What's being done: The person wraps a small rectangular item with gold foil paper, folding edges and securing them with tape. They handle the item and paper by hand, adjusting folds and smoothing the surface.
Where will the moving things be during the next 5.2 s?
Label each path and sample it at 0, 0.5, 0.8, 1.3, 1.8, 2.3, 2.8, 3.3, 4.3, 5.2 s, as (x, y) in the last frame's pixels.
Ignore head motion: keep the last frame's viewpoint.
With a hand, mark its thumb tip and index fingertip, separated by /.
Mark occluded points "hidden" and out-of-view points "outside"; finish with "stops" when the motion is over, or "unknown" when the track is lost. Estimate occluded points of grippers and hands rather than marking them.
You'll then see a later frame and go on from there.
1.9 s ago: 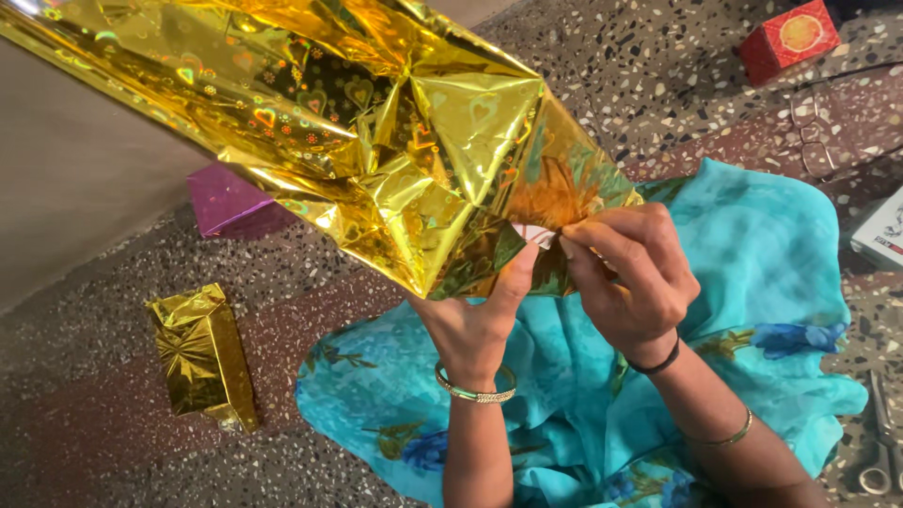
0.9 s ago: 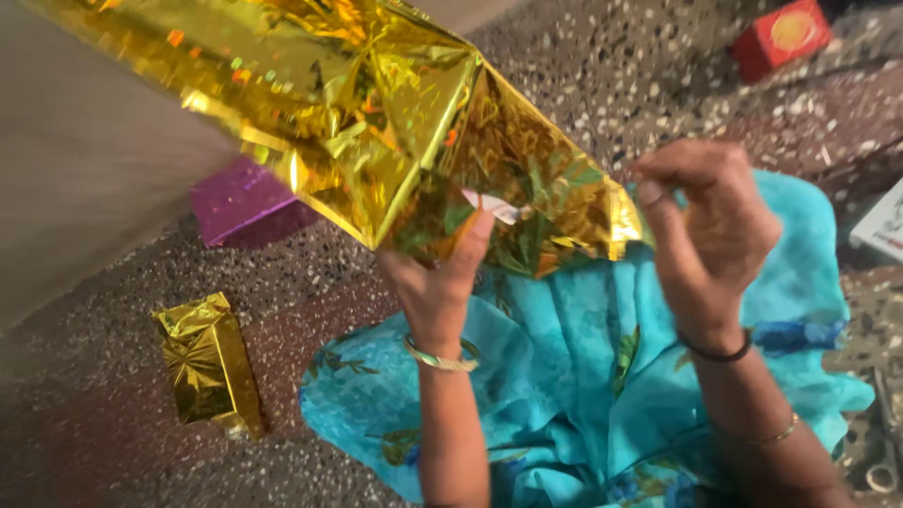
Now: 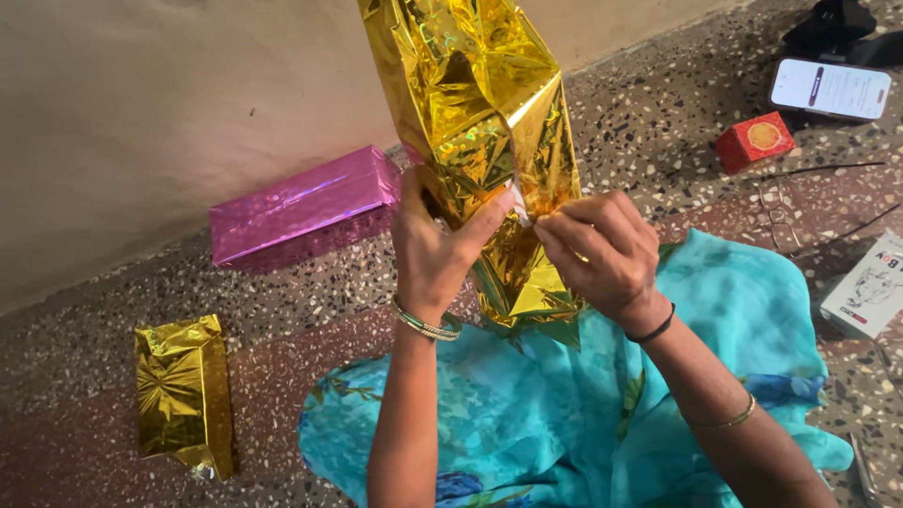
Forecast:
box partly wrapped in gold foil: (501, 162) (510, 163) (512, 159) (504, 145) (515, 198) (514, 184) (513, 192) (516, 189) (516, 185) (513, 180)
left hand: (506, 198)/(464, 165) (517, 197)/(471, 171) (522, 200)/(473, 160) (500, 163)/(464, 132) (515, 226)/(484, 180) (516, 226)/(486, 178) (518, 225)/(478, 170) (489, 168)/(458, 137) (508, 173)/(473, 141) (499, 187)/(459, 162)
right hand: (540, 223)/(549, 217) (548, 228)/(554, 222) (604, 189)/(611, 183) (564, 193)/(565, 163) (566, 212)/(563, 189) (524, 182)/(531, 84) (518, 162)/(522, 125) (525, 159)/(530, 133) (522, 148)/(537, 131) (524, 145)/(538, 128)

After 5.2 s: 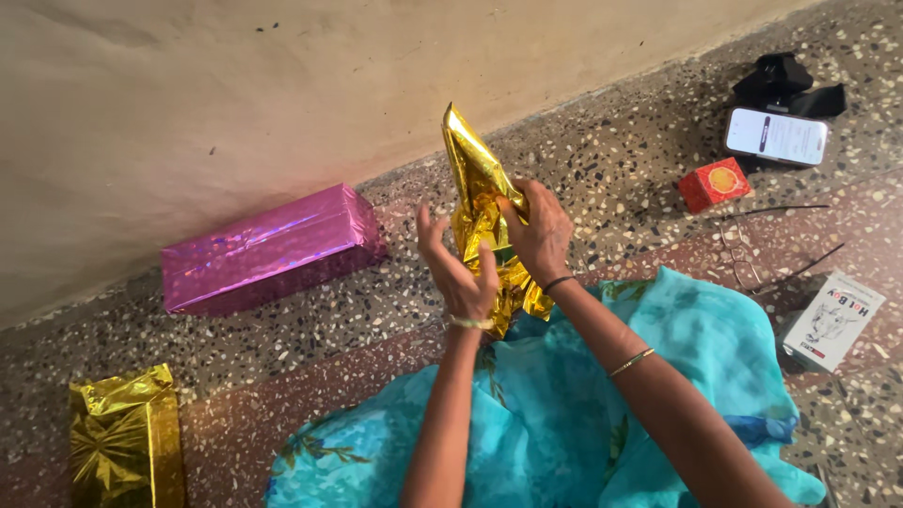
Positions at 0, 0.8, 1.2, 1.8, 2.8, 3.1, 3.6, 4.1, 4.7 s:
left hand: (480, 243)/(442, 218) (502, 248)/(484, 219) (491, 244)/(485, 220) (465, 207)/(440, 181) (495, 251)/(494, 247) (497, 188)/(487, 166) (461, 195)/(422, 168) (492, 227)/(450, 211) (459, 206)/(417, 192)
right hand: (503, 200)/(516, 184) (522, 259)/(518, 239) (509, 272)/(496, 232) (517, 274)/(496, 234) (510, 275)/(496, 241) (512, 274)/(497, 238) stops

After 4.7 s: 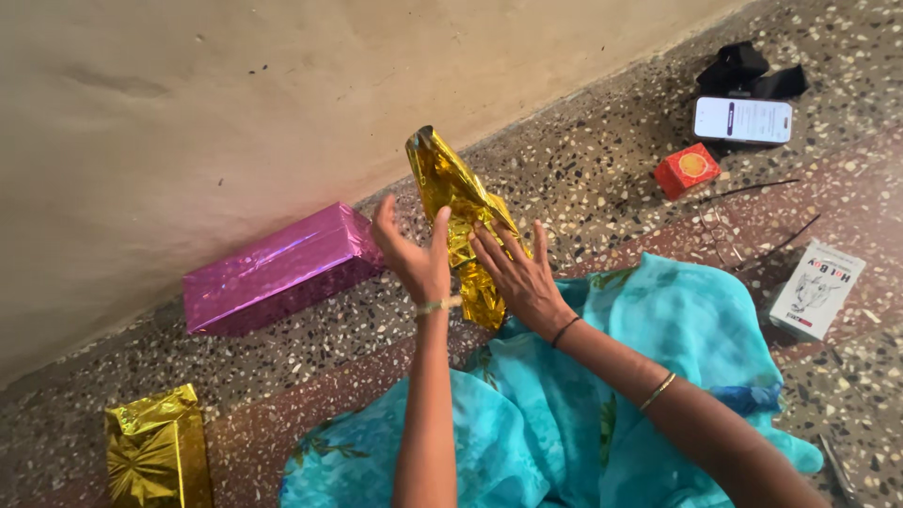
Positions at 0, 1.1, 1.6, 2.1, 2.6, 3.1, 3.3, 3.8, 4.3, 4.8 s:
box partly wrapped in gold foil: (467, 233) (474, 236) (467, 239) (470, 240) (474, 248) (481, 245) (475, 243) (476, 245) stops
left hand: (439, 213)/(398, 203) (455, 190)/(449, 177) (442, 229)/(416, 223) (464, 264)/(459, 229) (471, 262)/(464, 231) (473, 270)/(462, 231) (475, 270)/(461, 231) (476, 266)/(470, 226) (484, 264)/(469, 229) (470, 246)/(457, 233)
right hand: (500, 273)/(476, 234) (489, 273)/(480, 248) (486, 269)/(480, 246) (473, 270)/(466, 239) (494, 273)/(480, 254) (492, 231)/(501, 208) (484, 222)/(489, 218) (484, 226)/(486, 218) (483, 231)/(478, 222) (481, 236)/(478, 221)

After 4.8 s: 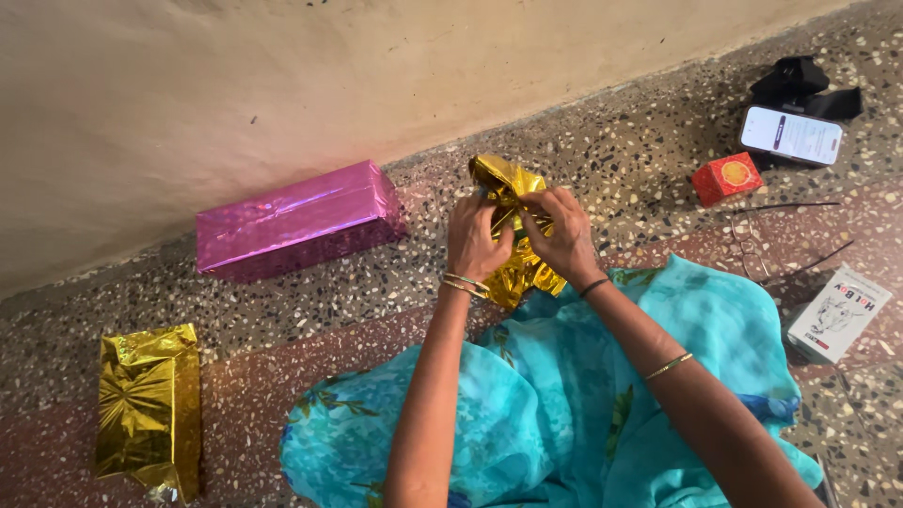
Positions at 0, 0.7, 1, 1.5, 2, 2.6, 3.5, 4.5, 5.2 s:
left hand: (509, 224)/(497, 209) (524, 218)/(501, 198) (508, 200)/(491, 189) (511, 209)/(490, 181) (485, 201)/(478, 188) (502, 219)/(477, 198) (505, 211)/(468, 188) (493, 212)/(464, 187) (506, 221)/(507, 195)
right hand: (525, 213)/(525, 198) (537, 202)/(545, 195) (535, 204)/(543, 200) (533, 204)/(538, 199) (523, 216)/(517, 200) (515, 209)/(532, 198) (517, 221)/(509, 198) (513, 233)/(511, 204) (513, 241)/(511, 230)

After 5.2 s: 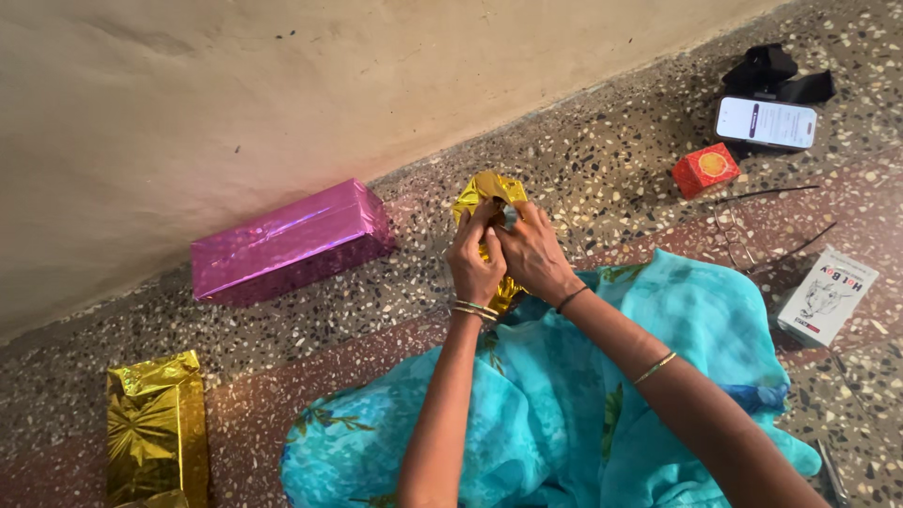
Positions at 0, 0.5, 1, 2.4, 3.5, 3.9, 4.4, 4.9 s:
box partly wrapped in gold foil: (495, 236) (499, 235) (494, 235) (508, 222) (503, 227) (493, 237) (496, 241) (502, 228)
left hand: (488, 228)/(488, 202) (484, 233)/(483, 206) (474, 225)/(441, 205) (485, 221)/(473, 185) (511, 247)/(490, 205) (508, 245)/(487, 210) (497, 243)/(489, 214) (497, 234)/(457, 200)
right hand: (497, 247)/(495, 236) (514, 242)/(505, 229) (516, 238)/(497, 221) (512, 172)/(519, 172) (511, 191)/(512, 177) (503, 226)/(472, 207) (514, 244)/(499, 216) (513, 210)/(517, 169)

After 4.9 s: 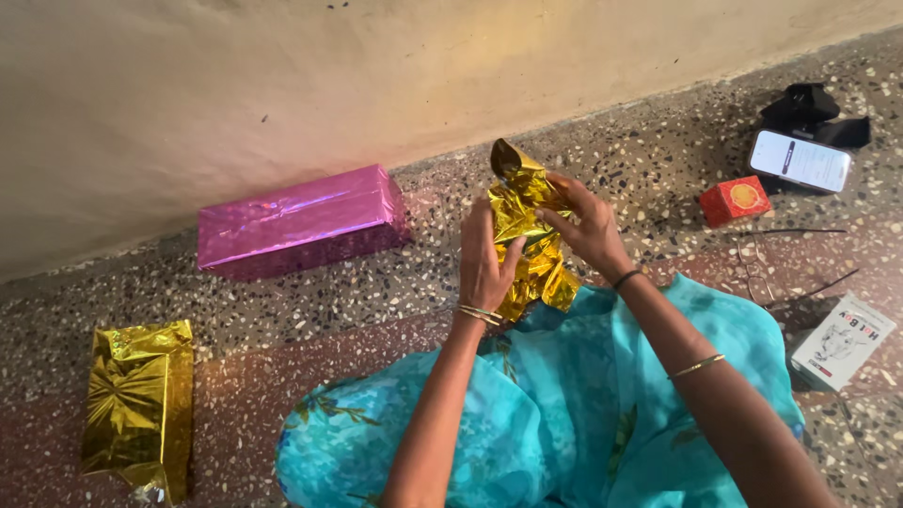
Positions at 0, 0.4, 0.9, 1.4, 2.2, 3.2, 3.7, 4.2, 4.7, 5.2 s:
left hand: (522, 238)/(488, 198) (508, 208)/(490, 188) (481, 173)/(478, 170) (512, 229)/(466, 182) (508, 233)/(481, 199) (514, 238)/(484, 205) (500, 211)/(477, 178) (483, 175)/(463, 152) (526, 217)/(495, 191) (519, 209)/(508, 199)
right hand: (541, 215)/(550, 175) (554, 198)/(557, 200) (551, 201)/(553, 188) (542, 263)/(543, 225) (546, 272)/(539, 232) (546, 200)/(545, 197) (540, 196)/(543, 196) (562, 161)/(563, 169) (575, 162)/(577, 153) (551, 268)/(566, 244)

